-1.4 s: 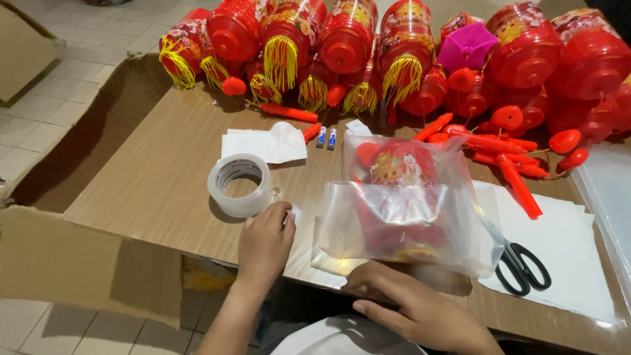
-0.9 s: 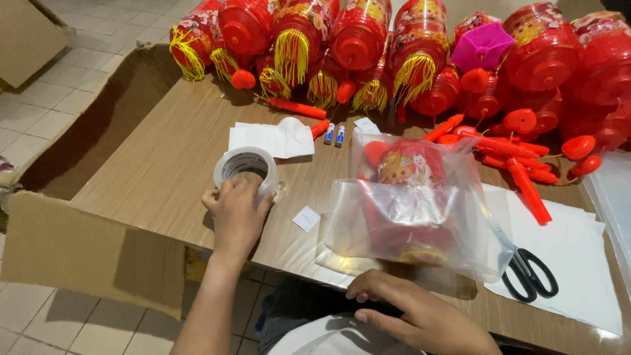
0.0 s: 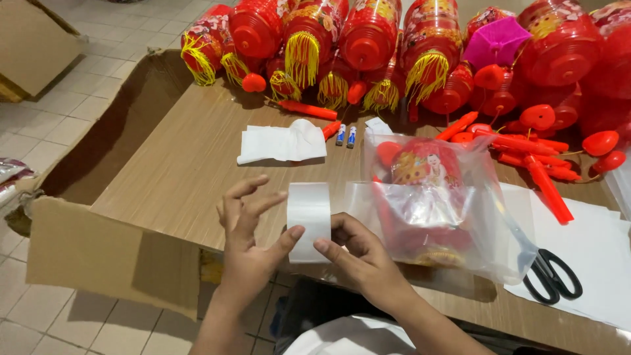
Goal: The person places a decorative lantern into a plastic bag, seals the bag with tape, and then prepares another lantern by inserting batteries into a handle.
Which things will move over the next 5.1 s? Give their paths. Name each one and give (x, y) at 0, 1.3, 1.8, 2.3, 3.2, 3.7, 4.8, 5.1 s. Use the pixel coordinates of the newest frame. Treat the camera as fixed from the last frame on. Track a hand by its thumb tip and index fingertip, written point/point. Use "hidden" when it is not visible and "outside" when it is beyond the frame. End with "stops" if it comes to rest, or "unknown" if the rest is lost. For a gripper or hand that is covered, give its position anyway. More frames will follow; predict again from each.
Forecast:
clear tape roll: (309, 223) (276, 231) (270, 222) (293, 192) (296, 190) (294, 188) (287, 190) (288, 191)
black-handled scissors: (540, 264) (540, 264) (540, 264) (540, 264) (536, 266) (557, 256) (374, 160) (353, 160)
left hand: (299, 227)/(283, 199) (269, 200)/(274, 188) (270, 189)/(279, 183) (286, 160)/(294, 157) (267, 145)/(297, 154) (264, 150)/(296, 150) (251, 159)/(294, 152) (244, 157)/(294, 155)
right hand: (320, 242)/(314, 235) (288, 241)/(285, 241) (305, 264)/(305, 219) (458, 292)/(432, 268) (533, 277)/(551, 284) (566, 260)/(561, 268) (395, 183)/(395, 154) (367, 190)/(375, 154)

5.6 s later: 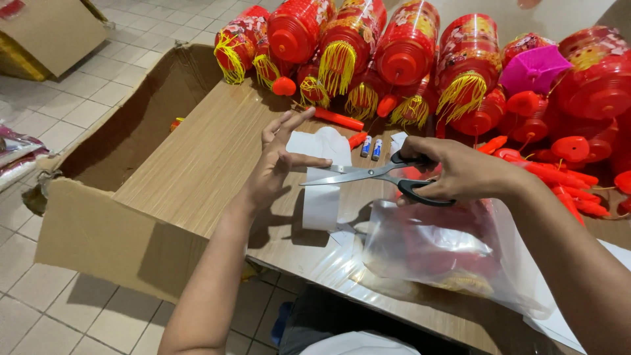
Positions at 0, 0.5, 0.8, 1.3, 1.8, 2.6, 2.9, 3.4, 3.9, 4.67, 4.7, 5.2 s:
clear tape roll: (321, 200) (322, 201) (321, 202) (323, 195) (299, 184) (266, 173) stops
black-handled scissors: (383, 175) (383, 172) (386, 172) (387, 167) (453, 118) (608, 274) (605, 271) (613, 302) stops
small white paper label: (343, 235) (343, 235) (343, 235) (343, 235) (343, 235) (343, 235) (344, 240) (393, 228) (463, 211) (495, 222) (494, 222) (481, 210)
red lantern in clear plastic bag: (446, 237) (446, 237) (446, 237) (446, 237) (446, 237) (446, 237) (446, 237) (446, 237) (446, 237) (471, 229) (471, 230) (465, 229)
left hand: (281, 157)/(331, 163) (279, 152)/(331, 161) (277, 152)/(331, 158) (322, 210)/(264, 167) (309, 208)/(259, 158) (325, 223)/(313, 177) (355, 297)/(352, 231) (330, 253)/(337, 217) (478, 227)/(498, 218) (493, 219)/(480, 163) (491, 223)/(483, 169) (460, 241)/(487, 195)
right hand: (404, 201)/(404, 162) (410, 191)/(402, 157) (414, 191)/(402, 152) (411, 185)/(407, 161) (438, 154)/(464, 134) (578, 279)/(614, 291) (581, 288)/(608, 289) (595, 282)/(615, 284) (522, 242)/(495, 237) (503, 219)/(506, 214) (501, 217)/(503, 214) (487, 206)/(486, 196)

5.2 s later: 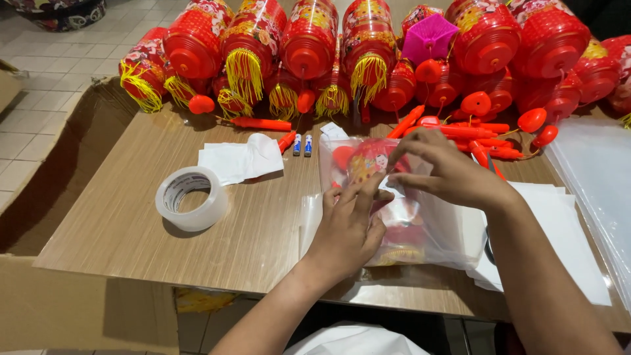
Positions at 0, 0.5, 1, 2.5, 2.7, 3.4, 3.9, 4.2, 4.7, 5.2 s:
left hand: (376, 220)/(385, 172) (379, 218)/(377, 164) (389, 211)/(369, 156) (386, 201)/(388, 197) (383, 199)/(389, 194) (385, 199)/(383, 192) (386, 199)/(379, 195) (381, 203)/(377, 192) (380, 204)/(373, 186) (383, 205)/(374, 183)
right hand: (393, 181)/(393, 171) (389, 173)/(383, 164) (423, 191)/(423, 187) (396, 187)/(399, 179) (396, 191)/(395, 184) (390, 199)/(394, 191) (390, 201)/(398, 185) (394, 196)/(389, 172) (386, 193)/(391, 156) (378, 177)/(396, 150)

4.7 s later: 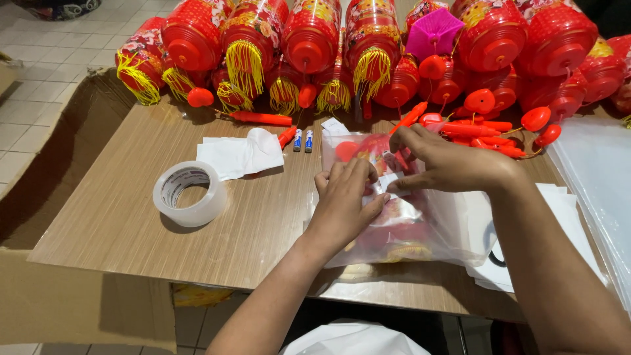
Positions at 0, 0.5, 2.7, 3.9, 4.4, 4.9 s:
small white paper label: (386, 183) (392, 186) outside hidden hidden hidden
red lantern in clear plastic bag: (396, 202) (399, 204) outside outside outside outside
left hand: (383, 202)/(375, 184) (385, 202)/(376, 180) (430, 315)/(427, 251) (476, 335)/(487, 277) (475, 343)/(485, 279) (473, 344)/(485, 281)
right hand: (389, 191)/(394, 153) (381, 174)/(400, 147) outside outside outside outside

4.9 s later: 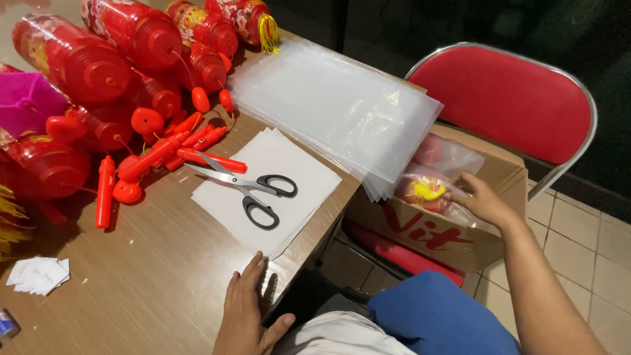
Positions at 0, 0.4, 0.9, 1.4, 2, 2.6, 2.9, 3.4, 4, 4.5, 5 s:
red lantern in clear plastic bag: (430, 190) (422, 177) (434, 189) (434, 189) hidden hidden hidden hidden hidden hidden hidden
empty clear plastic bag: (333, 106) (333, 106) (333, 106) (333, 106) (303, 97) (91, 77) (87, 341) (131, 352) outside (132, 353) (143, 346)
left hand: (293, 314)/(263, 260) (292, 315)/(261, 261) (285, 311)/(256, 263) (120, 299)/(82, 277) (108, 285)/(97, 271) outside outside outside outside outside outside
right hand: (446, 194)/(450, 186) (422, 167)/(433, 170) (427, 146)/(439, 132) (300, 138)/(312, 120) (302, 115)/(313, 120) (246, 178)/(193, 174) outside outside outside/(154, 337) (141, 352)/(112, 324) outside

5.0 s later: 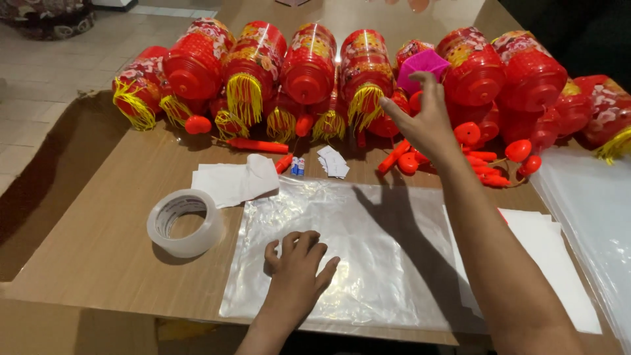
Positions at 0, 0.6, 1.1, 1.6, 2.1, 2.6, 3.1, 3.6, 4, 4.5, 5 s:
red lantern with yellow tassel: (366, 71) (363, 68) (376, 7) outside (444, 48) (482, 140) (441, 221) (448, 206) stops
red plastic lantern handle: hidden hidden (340, 54) (363, 5) (324, 102) (279, 212) (291, 229) (364, 214) (371, 231) stops
left hand: (335, 262)/(326, 258) (329, 258)/(325, 252) (328, 259)/(324, 253) (324, 256)/(323, 249) (305, 250)/(302, 236) (295, 216)/(290, 203) (298, 239)/(287, 232) (352, 226)/(356, 210) (374, 244)/(367, 229) (369, 245)/(359, 225) (374, 248)/(359, 227)
right hand: (382, 101)/(408, 79) (345, 75)/(382, 54) (362, 8)/outside outside unknown

